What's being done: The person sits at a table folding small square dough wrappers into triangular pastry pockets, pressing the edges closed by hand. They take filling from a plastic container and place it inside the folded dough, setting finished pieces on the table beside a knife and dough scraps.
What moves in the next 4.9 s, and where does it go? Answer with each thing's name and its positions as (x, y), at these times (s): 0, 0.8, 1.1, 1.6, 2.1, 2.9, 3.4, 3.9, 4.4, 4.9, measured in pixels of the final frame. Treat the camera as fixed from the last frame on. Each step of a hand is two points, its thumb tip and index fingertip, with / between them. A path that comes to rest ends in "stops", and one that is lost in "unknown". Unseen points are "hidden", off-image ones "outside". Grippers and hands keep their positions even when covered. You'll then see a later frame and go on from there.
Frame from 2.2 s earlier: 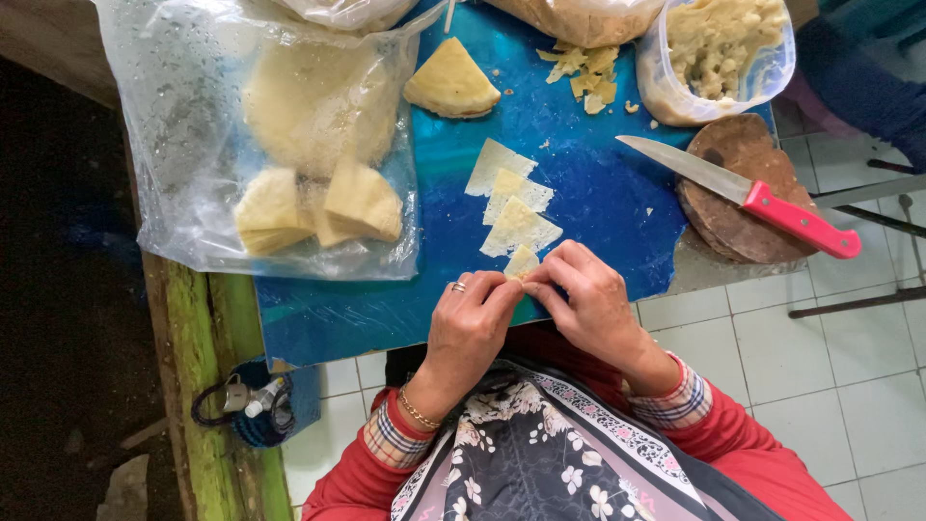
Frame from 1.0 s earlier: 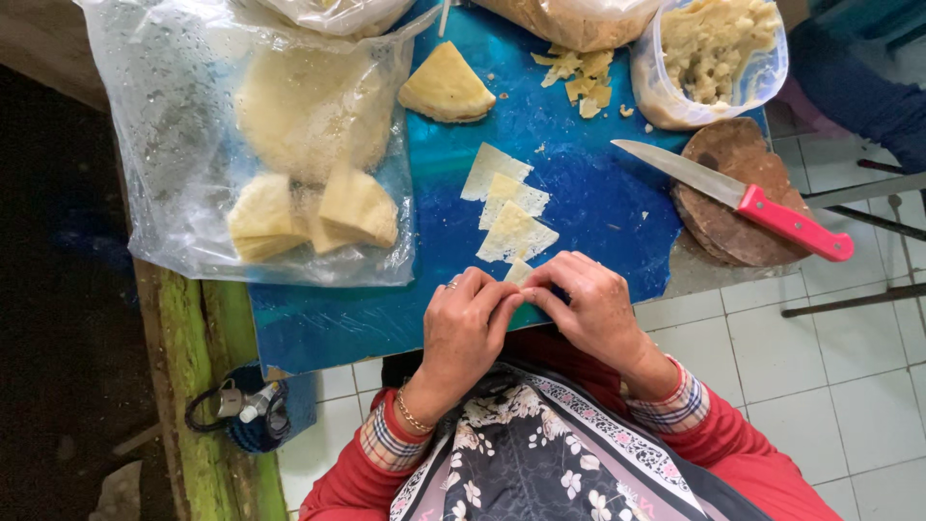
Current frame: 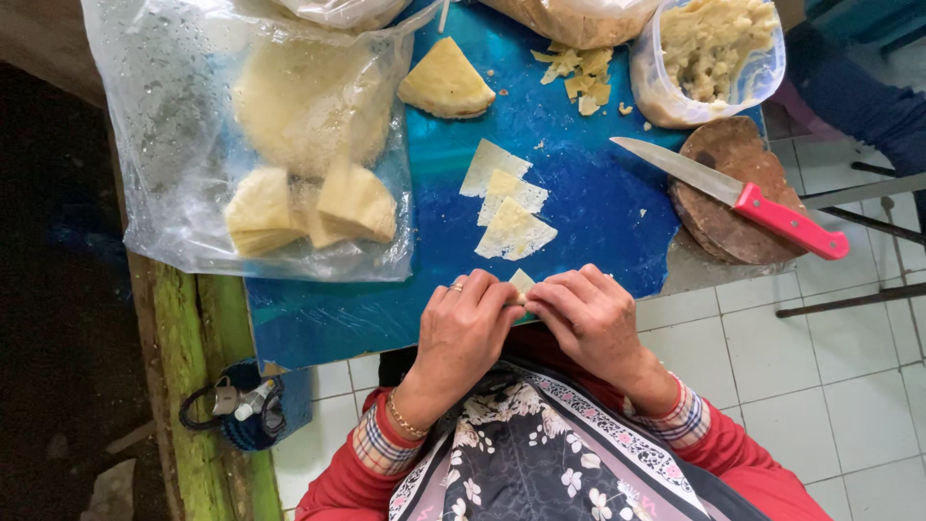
thin dough wrapper: (521, 287) (520, 281) (515, 270) (522, 156) hidden hidden hidden hidden hidden hidden
small plastic spoon: hidden hidden hidden outside outside outside (602, 72) (534, 212) (531, 221) outside
left hand: (519, 308)/(509, 303) (510, 290)/(507, 289) (515, 279)/(508, 270) (524, 275)/(509, 257) (547, 277)/(532, 243) (530, 273)/(518, 248) (497, 262)/(494, 244) (506, 251)/(511, 216) (508, 263)/(512, 233) (486, 254)/(478, 231)
right hand: (529, 302)/(535, 293) (536, 295)/(527, 279) (525, 297)/(525, 261) (541, 155)/(547, 144) outside outside (652, 68)/(640, 82) (566, 205)/(570, 200) (566, 211)/(571, 205) (708, 3)/(694, 6)

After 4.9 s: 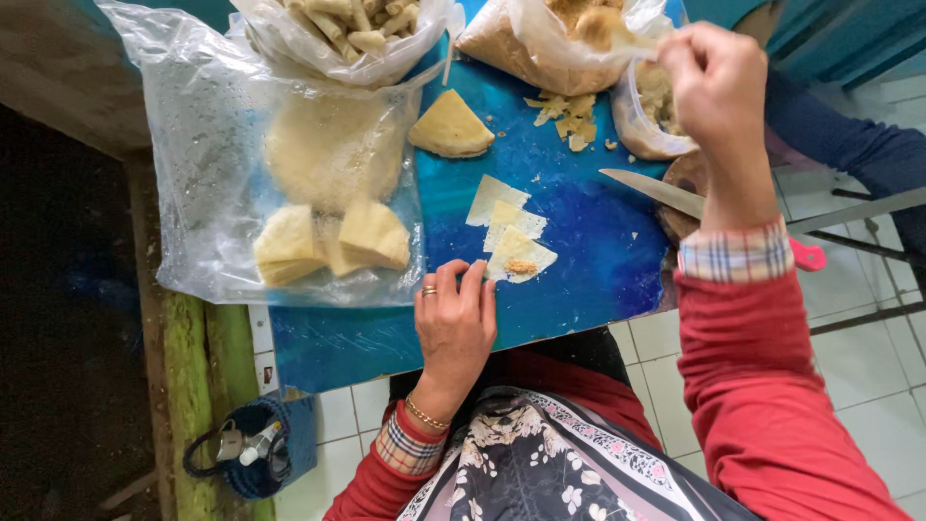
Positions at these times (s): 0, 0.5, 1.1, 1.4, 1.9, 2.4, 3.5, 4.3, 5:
thin dough wrapper: (521, 259) (521, 259) (518, 258) (519, 264) (511, 248) (514, 270) (519, 268) (525, 281) (524, 288)
small plastic spoon: (621, 42) outside stops
left hand: (491, 284)/(483, 262) (505, 278)/(495, 268) (505, 277)/(500, 272) (514, 287)/(510, 273) (506, 280)/(506, 270) (508, 298)/(510, 288) (510, 291)/(508, 288) (517, 298)/(506, 299) (517, 302)/(508, 305)
right hand: (676, 54)/(665, 57) (593, 122)/(595, 120) (539, 269)/(547, 258) (529, 287)/(532, 265) (520, 278)/(515, 264) (521, 290)/(521, 284) (521, 297)/(524, 285) (523, 308)/(530, 299) (528, 307)/(532, 299)

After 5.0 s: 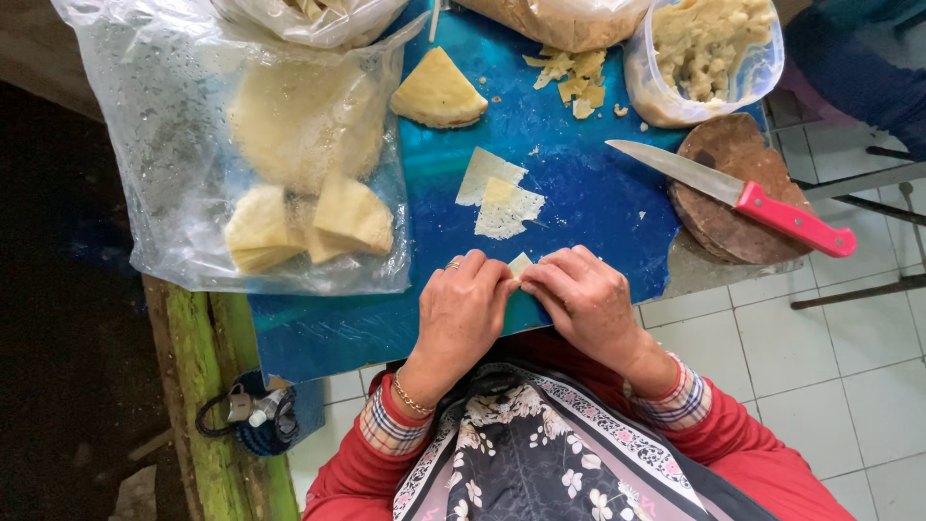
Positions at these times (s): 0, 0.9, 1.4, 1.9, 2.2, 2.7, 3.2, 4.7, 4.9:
thin dough wrapper: (519, 269) (521, 256) (536, 188) hidden hidden hidden hidden hidden hidden
left hand: (515, 278)/(505, 281) (513, 258)/(515, 241) (499, 245)/(505, 227) (529, 244)/(527, 218) (529, 247)/(523, 225) (513, 247)/(505, 238) stops
right hand: (526, 283)/(530, 275) (537, 272)/(528, 250) (538, 194)/(542, 178) outside outside outside (614, 46)/(611, 35) (643, 51)/(647, 48) (624, 61)/(629, 51)

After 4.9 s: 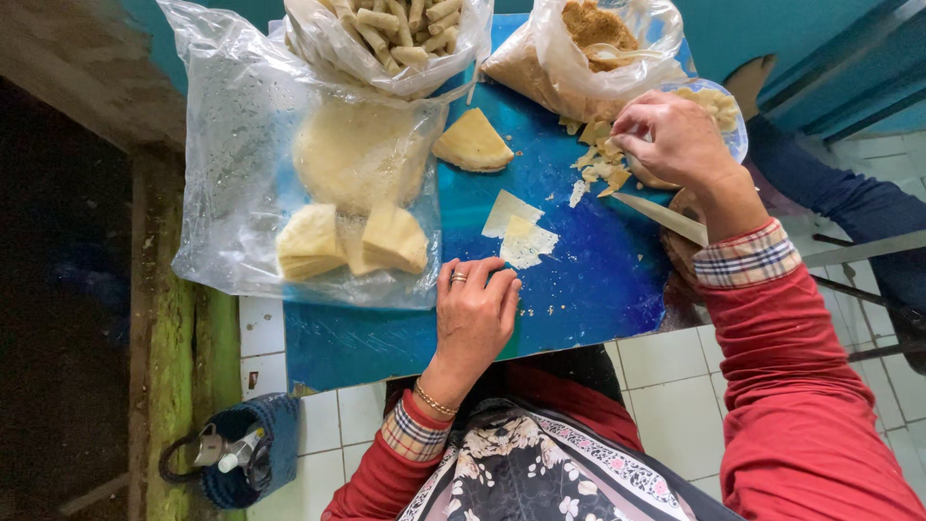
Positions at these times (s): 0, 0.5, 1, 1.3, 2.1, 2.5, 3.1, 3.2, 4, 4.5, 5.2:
small dough scrap: (611, 146) (552, 242) (528, 288) (526, 279) (515, 252) hidden hidden hidden hidden hidden hidden
small dough scrap: hidden hidden hidden hidden hidden hidden hidden (582, 179) (527, 247) (515, 249) (510, 243)
left hand: (516, 284)/(512, 276) (520, 281)/(513, 257) (513, 291)/(519, 288) (514, 285)/(510, 286) (500, 263)/(495, 252) (496, 263)/(496, 262) (498, 257)/(496, 255) (498, 255)/(495, 255) (523, 246)/(522, 241) (505, 249)/(501, 248) (496, 249)/(497, 243)
right hand: (614, 141)/(618, 134) (562, 239)/(553, 235) (543, 285)/(533, 276) (543, 274)/(540, 267) (546, 256)/(531, 248) (557, 246)/(543, 241) (596, 190)/(599, 178) (585, 193)/(587, 182) (541, 252)/(534, 243) (529, 247)/(525, 242) (521, 244)/(523, 237)

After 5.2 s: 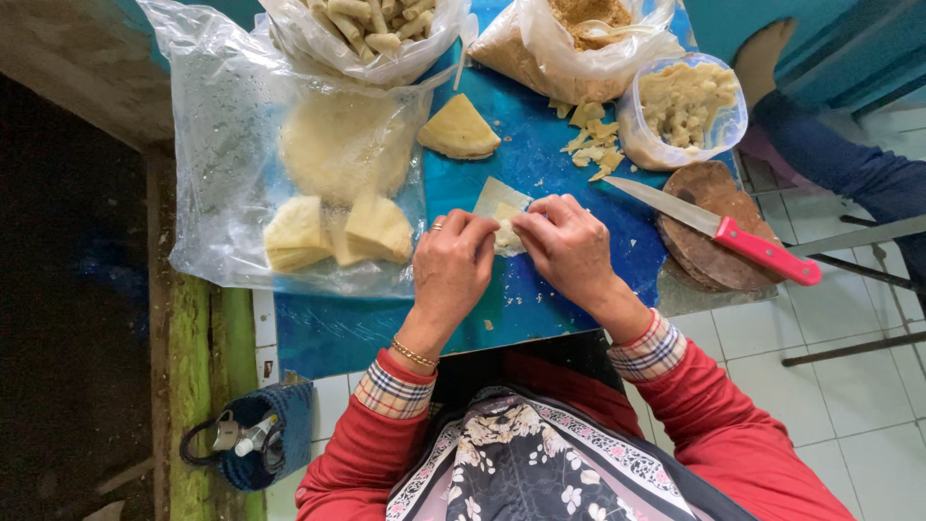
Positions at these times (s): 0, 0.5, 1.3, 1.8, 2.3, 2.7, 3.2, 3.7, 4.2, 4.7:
small plastic spoon: (600, 30) (600, 30) (600, 30) (600, 30) (620, 25) (632, 21) (530, 220) (517, 223) (536, 207) (601, 15)
left hand: (492, 236)/(493, 230) (494, 246)/(508, 226) (491, 251)/(496, 244) (498, 262)/(504, 253) (503, 297)/(513, 270) (514, 296)/(518, 267) (492, 265)/(496, 237) (499, 259)/(511, 232) (481, 263)/(486, 243) (491, 263)/(489, 244)
right hand: (518, 230)/(520, 223) (536, 236)/(524, 220) (565, 217)/(550, 204) (666, 76)/(665, 76) (619, 26)/(621, 21) (659, 22)/(656, 25) (550, 213)/(554, 206) (548, 224)/(536, 215) (563, 200)/(558, 195) outside

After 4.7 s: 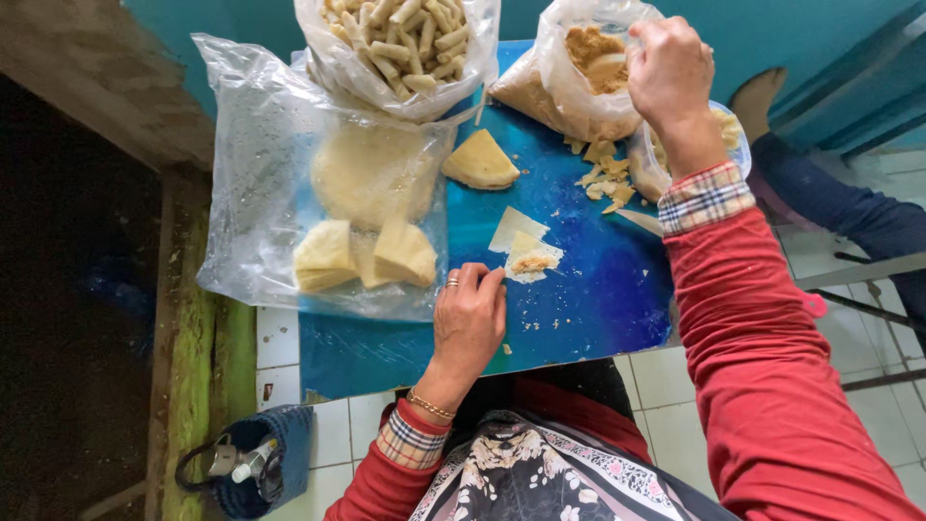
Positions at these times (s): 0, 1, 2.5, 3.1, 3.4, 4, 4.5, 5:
thin lacy dough wrapper: (531, 259) (521, 258) (517, 285) stops
small plastic spoon: (611, 62) (603, 80) stops
left hand: (502, 290)/(500, 271) (504, 266)/(497, 261) (511, 301)/(510, 297) (511, 315)/(512, 299) (513, 308)/(510, 306) (512, 309)/(511, 305) (514, 308)/(513, 298) (512, 305)/(511, 293)
right hand: (639, 43)/(636, 32) (530, 255)/(534, 244) (522, 299)/(526, 290) (524, 307)/(522, 299) (524, 303)/(528, 296) (522, 303)/(525, 297) (523, 302)/(524, 297) (530, 300)/(532, 294)

